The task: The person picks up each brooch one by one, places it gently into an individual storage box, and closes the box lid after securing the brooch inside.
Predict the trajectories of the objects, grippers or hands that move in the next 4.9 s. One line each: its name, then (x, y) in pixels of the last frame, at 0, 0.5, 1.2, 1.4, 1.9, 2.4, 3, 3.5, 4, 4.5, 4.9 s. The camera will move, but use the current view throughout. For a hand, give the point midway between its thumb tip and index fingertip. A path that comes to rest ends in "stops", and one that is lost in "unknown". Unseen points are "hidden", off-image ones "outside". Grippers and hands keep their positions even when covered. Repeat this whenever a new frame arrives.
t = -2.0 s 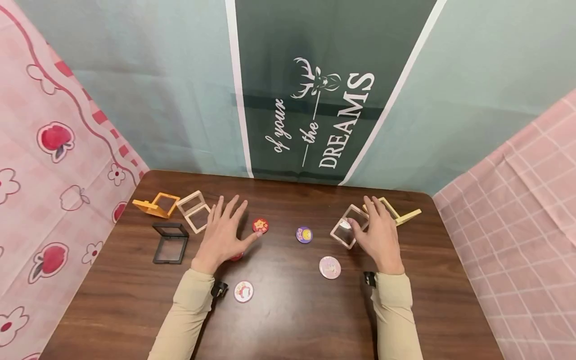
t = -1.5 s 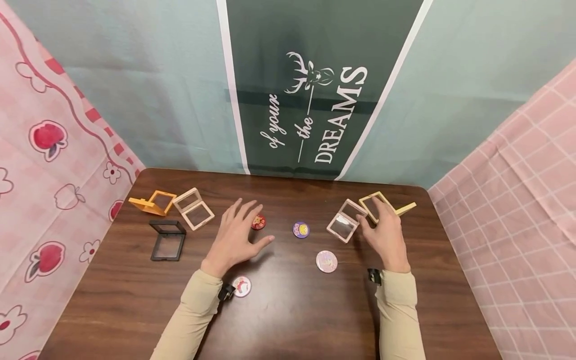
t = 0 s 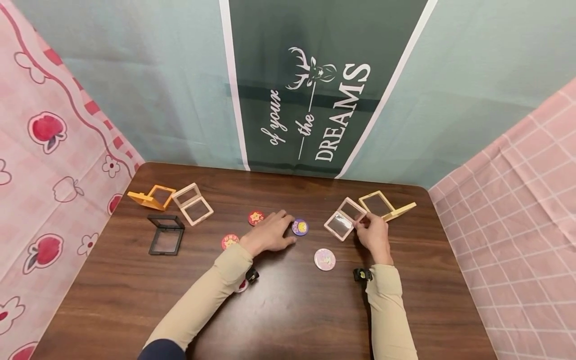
purple and yellow round brooch: (300, 227) (300, 227) (299, 227) (295, 228) (285, 232) (277, 229) (274, 228) (274, 229) (275, 233) (281, 237) (287, 241)
pale pink hinged display box: (345, 219) (344, 220) (340, 219) (338, 221) (330, 220) (325, 222) (313, 228) (303, 233) (295, 236) stops
left hand: (300, 232) (305, 226) (300, 226) (295, 225) (285, 229) (277, 227) (273, 224) (273, 225) (275, 229) (282, 233) (288, 237)
right hand: (363, 223) (363, 224) (358, 221) (356, 222) (349, 221) (342, 222) (331, 229) (322, 235) (316, 238) (313, 238) (311, 239)

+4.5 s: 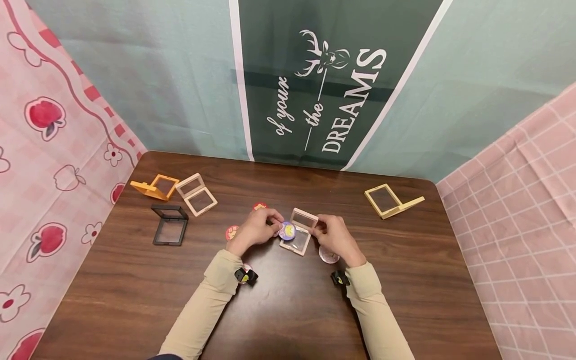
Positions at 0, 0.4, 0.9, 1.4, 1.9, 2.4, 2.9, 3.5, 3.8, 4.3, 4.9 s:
purple and yellow round brooch: (287, 231) (293, 235) (296, 239) stops
left hand: (287, 227) (294, 231) (296, 234) (295, 237) (294, 235) (294, 231) (295, 241) stops
right hand: (319, 233) (317, 233) (317, 234) (317, 234) (316, 233) (316, 221) (316, 217) (316, 220) (316, 222) (316, 226) (314, 230)

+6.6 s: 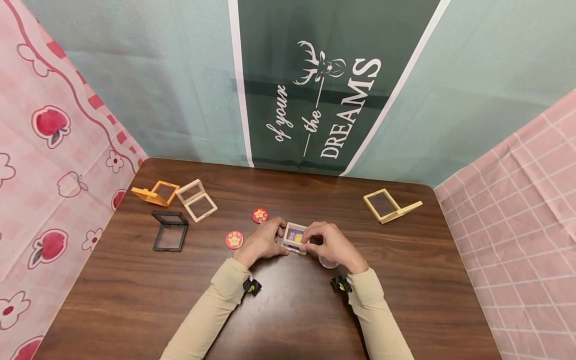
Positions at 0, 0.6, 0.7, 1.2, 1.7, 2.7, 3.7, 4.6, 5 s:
left hand: (293, 243) (292, 243) (292, 244) (295, 242) (294, 241) (294, 241) (293, 239) (294, 237) (296, 231)
right hand: (306, 249) (305, 254) (305, 254) (305, 255) (304, 256) (304, 256) (306, 253) (355, 210) (390, 202)

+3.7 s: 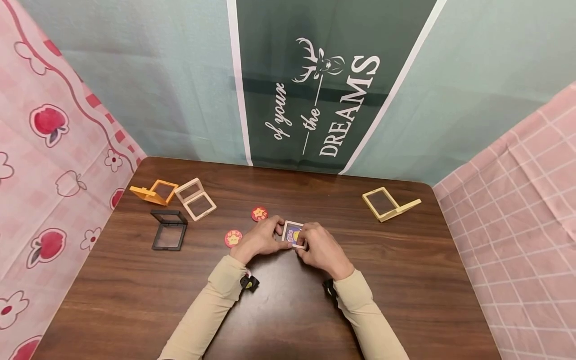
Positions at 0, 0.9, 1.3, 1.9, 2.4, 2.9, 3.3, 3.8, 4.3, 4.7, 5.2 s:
pale yellow hinged display box: (389, 205) (389, 205) (389, 205) (389, 205) (389, 204) (390, 204) (390, 205) (392, 207) (394, 209) (400, 212) (403, 212)
left hand: (293, 237) (293, 236) (295, 230) (318, 232) (331, 250) (332, 255) (332, 257) (334, 256) (334, 259) (338, 260) (340, 262)
right hand: (306, 252) (355, 209) (389, 200) (411, 203) (399, 213) (392, 220) (393, 222) (399, 226) (403, 229) (415, 233) (419, 231)

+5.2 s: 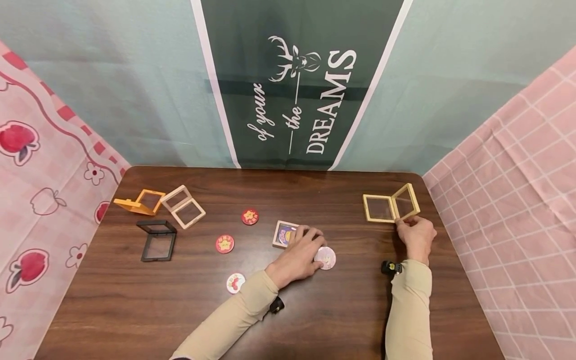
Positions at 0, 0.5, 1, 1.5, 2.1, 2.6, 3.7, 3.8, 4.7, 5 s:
pale pink round brooch: (325, 258) (327, 259) (325, 258) (328, 257) (326, 249) (329, 241) (344, 227) stops
pale yellow hinged display box: (392, 205) (391, 208) (382, 209) (373, 212) (359, 216) (354, 219) stops
left hand: (331, 259) (333, 259) (332, 256) (334, 254) (329, 245) (333, 237) (348, 222) stops
right hand: (409, 222) (410, 223) (402, 220) (394, 219) (379, 218) (374, 221) (384, 204) stops

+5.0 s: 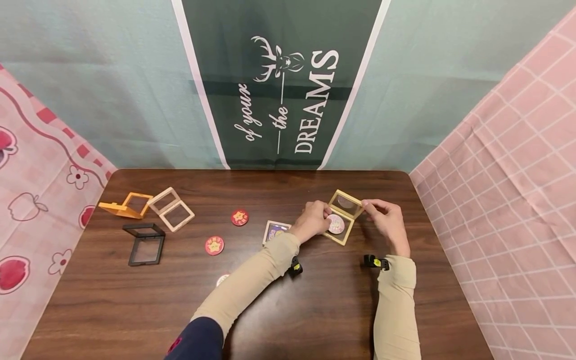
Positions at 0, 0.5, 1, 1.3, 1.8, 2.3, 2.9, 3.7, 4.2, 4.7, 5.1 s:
pale yellow hinged display box: (342, 218) (342, 218) (340, 218) (339, 219) (337, 224) stops
left hand: (337, 218) (336, 219) (333, 227) (330, 229) (325, 231) (324, 232) (323, 233) (330, 233) stops
right hand: (371, 202) (370, 202) (369, 205) (367, 207) (364, 217) (356, 231) (352, 239) (348, 245) stops

